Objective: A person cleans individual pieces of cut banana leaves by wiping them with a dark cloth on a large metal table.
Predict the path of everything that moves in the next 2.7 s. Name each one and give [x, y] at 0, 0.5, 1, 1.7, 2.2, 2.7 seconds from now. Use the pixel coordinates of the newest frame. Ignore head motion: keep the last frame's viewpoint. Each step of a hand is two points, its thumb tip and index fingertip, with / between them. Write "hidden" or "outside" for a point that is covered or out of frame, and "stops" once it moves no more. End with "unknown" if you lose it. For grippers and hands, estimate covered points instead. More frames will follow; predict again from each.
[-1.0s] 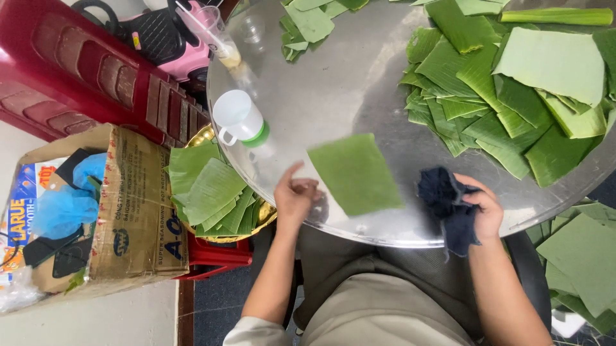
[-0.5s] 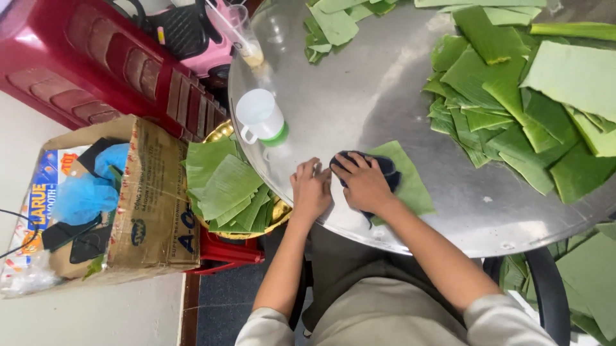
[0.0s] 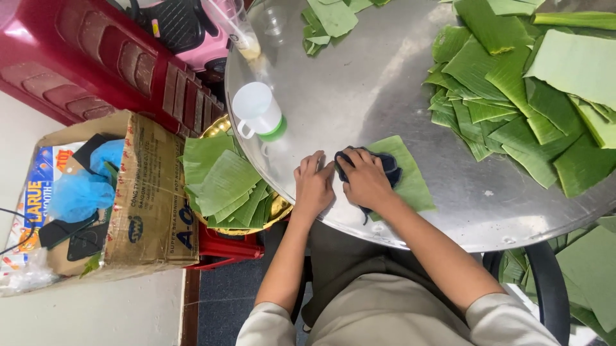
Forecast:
dark navy cloth: [372, 173] [393, 203] [363, 180] [381, 182] [405, 206] [430, 224]
left hand: [327, 177]/[335, 165] [336, 179]/[336, 167] [349, 194]/[335, 168] [357, 198]/[336, 166] [346, 178]/[336, 169] [345, 173]/[341, 165]
right hand: [346, 184]/[338, 161] [373, 219]/[360, 204] [349, 189]/[338, 170] [366, 192]/[351, 174] [388, 217]/[369, 193] [416, 244]/[396, 225]

